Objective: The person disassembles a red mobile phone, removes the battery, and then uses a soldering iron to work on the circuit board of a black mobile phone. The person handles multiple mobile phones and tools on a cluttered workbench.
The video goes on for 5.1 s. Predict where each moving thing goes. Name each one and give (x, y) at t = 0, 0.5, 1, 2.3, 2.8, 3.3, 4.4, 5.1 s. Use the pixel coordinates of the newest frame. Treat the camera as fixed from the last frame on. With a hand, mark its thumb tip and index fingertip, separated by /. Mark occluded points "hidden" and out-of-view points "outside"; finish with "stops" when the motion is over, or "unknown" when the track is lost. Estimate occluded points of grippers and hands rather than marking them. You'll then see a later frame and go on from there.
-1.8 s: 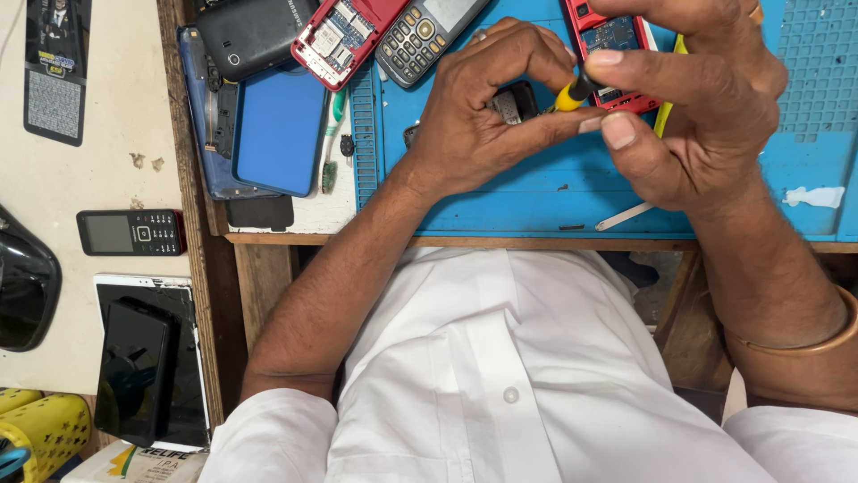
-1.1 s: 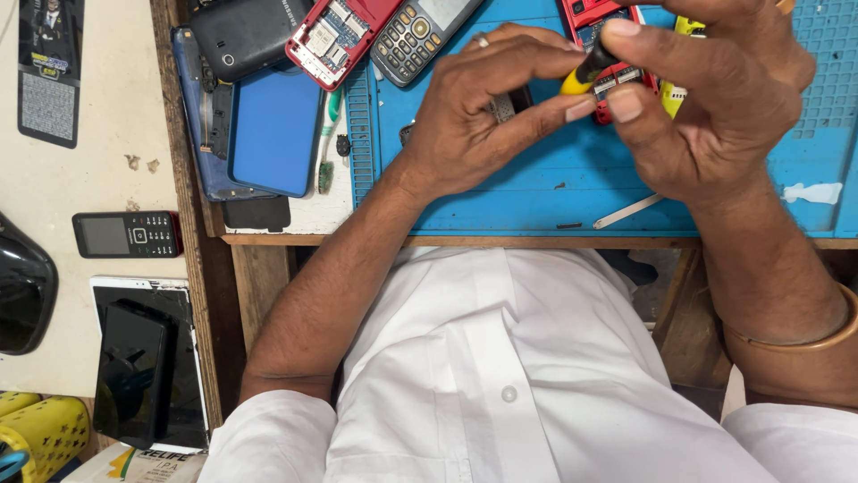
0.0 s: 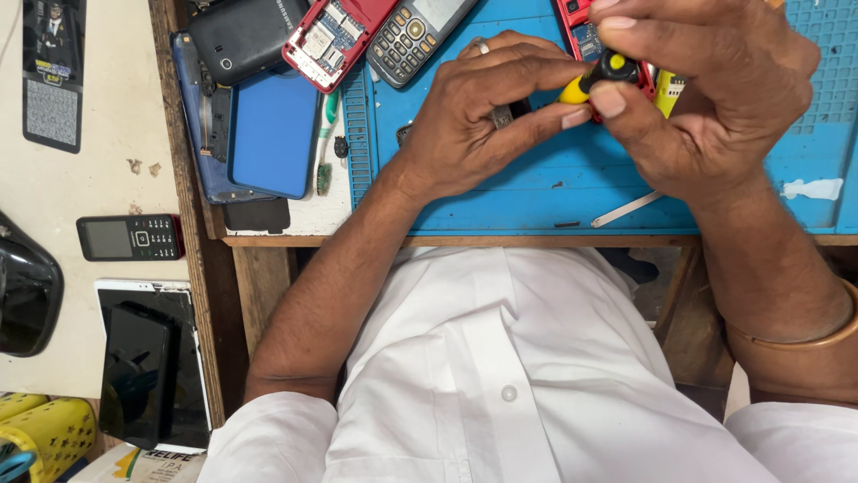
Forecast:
yellow and black screwdriver: (579, 90) (582, 96) (574, 110) (583, 96) (572, 111) (570, 120) (617, 61) (591, 78)
small black phone with open back and white label: (501, 115) (500, 118) (501, 125) (496, 125) (496, 120) (500, 121) (474, 136) (474, 134)
left hand: (584, 127)/(588, 78) (579, 131)/(585, 84) (584, 141)/(581, 98) (581, 138)/(593, 67) (584, 143)/(580, 89) (585, 152)/(574, 99) (500, 166)/(492, 96) (498, 163)/(484, 103)
right hand: (600, 90)/(615, 36) (600, 94)/(602, 60) (585, 112)/(590, 73) (605, 83)/(613, 44) (584, 119)/(591, 78) (582, 136)/(586, 88) (612, 78)/(667, 4) (589, 94)/(624, 31)

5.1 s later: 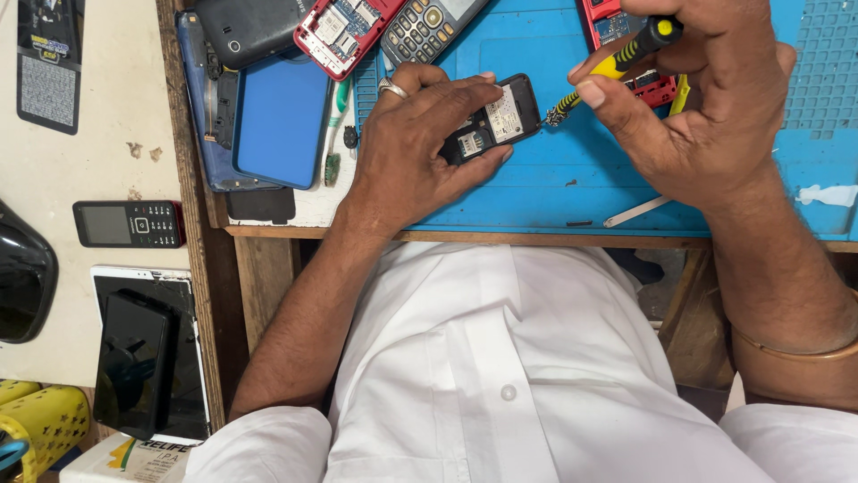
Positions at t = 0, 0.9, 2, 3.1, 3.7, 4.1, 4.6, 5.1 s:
yellow and black screwdriver: (606, 71) (601, 71) (618, 61) (597, 77) (604, 69) (589, 67) (591, 70) (617, 44)
right hand: (602, 88)/(642, 24) (590, 79)/(630, 27) (616, 71)/(654, 9) (572, 102)/(614, 28) (588, 80)/(665, 3) (576, 89)/(649, 13) (597, 88)/(662, 25) (616, 66)/outside

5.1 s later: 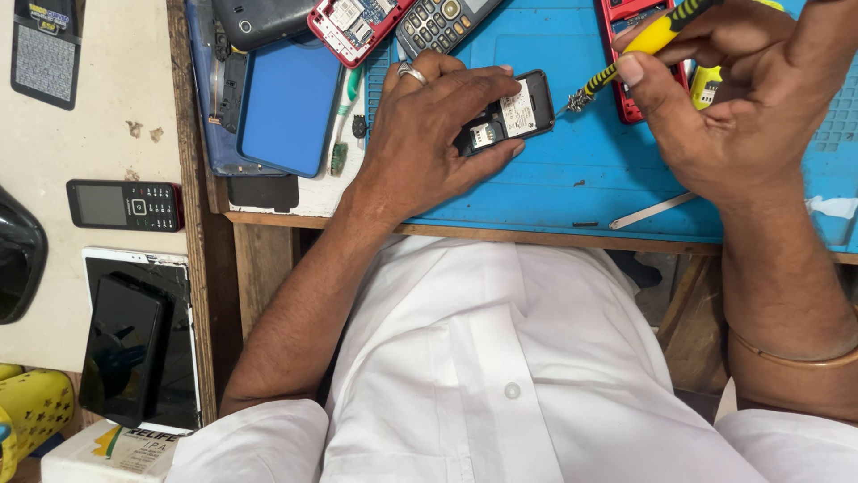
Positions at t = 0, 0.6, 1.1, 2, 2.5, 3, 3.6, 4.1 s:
yellow and black screwdriver: (643, 44) (629, 52) (622, 59) (628, 68) (619, 70) (623, 70) (618, 73) (617, 81)
right hand: (637, 68)/outside (627, 69)/outside (619, 84)/(704, 7) (612, 87)/(706, 26) (619, 84)/(697, 26) (615, 86)/(716, 13) (616, 89)/(704, 31) (631, 93)/(694, 37)

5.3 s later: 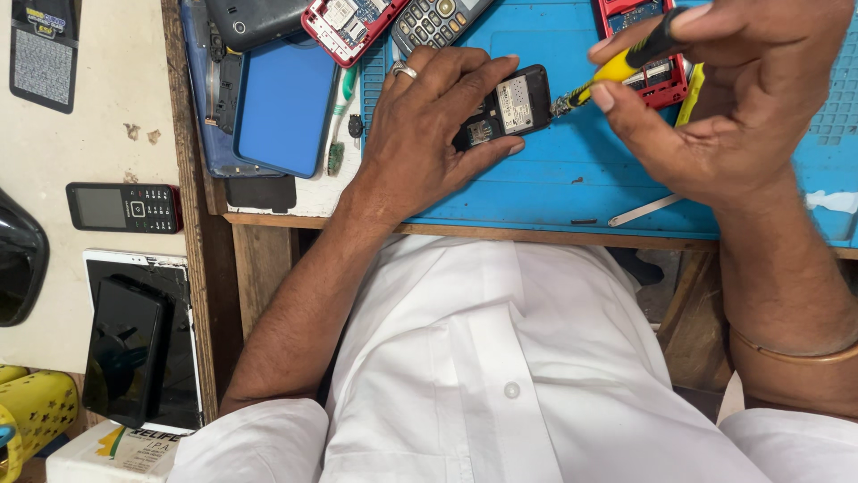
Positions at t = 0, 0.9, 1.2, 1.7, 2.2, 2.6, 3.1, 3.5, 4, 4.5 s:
yellow and black screwdriver: (615, 70) (635, 56) (621, 66) (620, 65) (621, 64) (618, 63) (613, 66) (616, 66) (615, 67) (623, 63)
left hand: (517, 159)/(511, 65) (516, 157)/(511, 80) (518, 156)/(510, 84) (519, 153)/(510, 83) (518, 155)/(506, 89) stops
right hand: (616, 93)/(694, 29) (625, 71)/(708, 13) (623, 80)/(705, 24) (622, 79)/(707, 10) (619, 77)/(702, 2) (624, 79)/(702, 2) (620, 78)/outside (620, 78)/(704, 5) (623, 84)/(702, 10) (625, 78)/outside

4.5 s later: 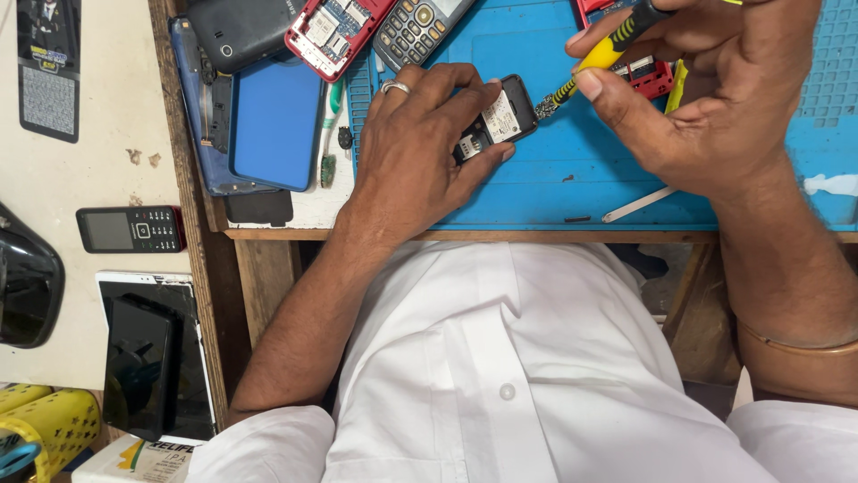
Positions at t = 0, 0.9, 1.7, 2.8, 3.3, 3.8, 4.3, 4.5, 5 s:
yellow and black screwdriver: (599, 58) (597, 67) (591, 68) (591, 75) (575, 74) (563, 93) (561, 79) (557, 82) (556, 86)
left hand: (507, 154)/(492, 93) (513, 153)/(497, 89) (507, 156)/(491, 92) (503, 161)/(489, 90) (500, 162)/(481, 90) stops
right hand: (604, 73)/outside (585, 84)/(663, 21) (597, 86)/(655, 21) (591, 67)/outside (541, 100)/(601, 3) (543, 105)/(576, 27) (556, 84)/(592, 23) (533, 108)/(587, 43) (535, 115)/(585, 52)

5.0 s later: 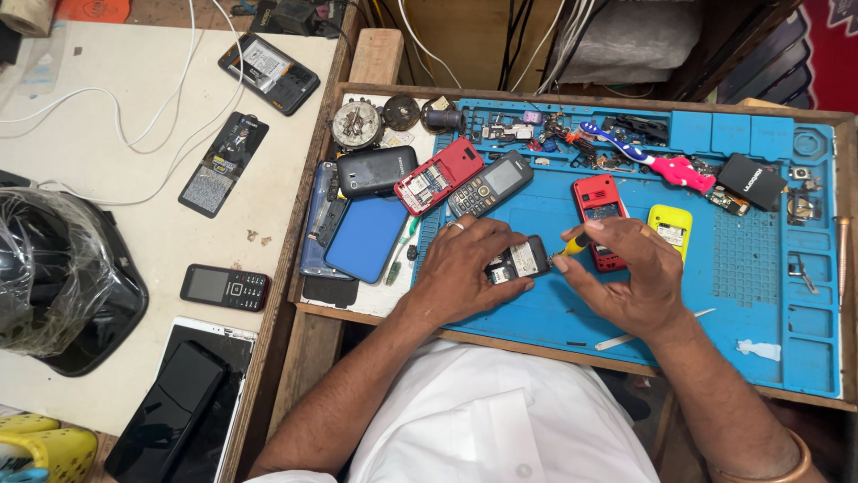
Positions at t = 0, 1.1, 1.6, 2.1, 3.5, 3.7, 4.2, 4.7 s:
yellow and black screwdriver: (575, 244) (617, 227) (618, 224) (600, 231) (578, 243) (578, 241) (573, 247) (573, 248)
right hand: (559, 260)/(593, 228) (601, 241)/(649, 203) (609, 233)/(654, 198) (589, 241)/(627, 206) (561, 250)/(603, 215) (565, 253)/(600, 217) (563, 263)/(588, 225) (556, 262)/(603, 232)

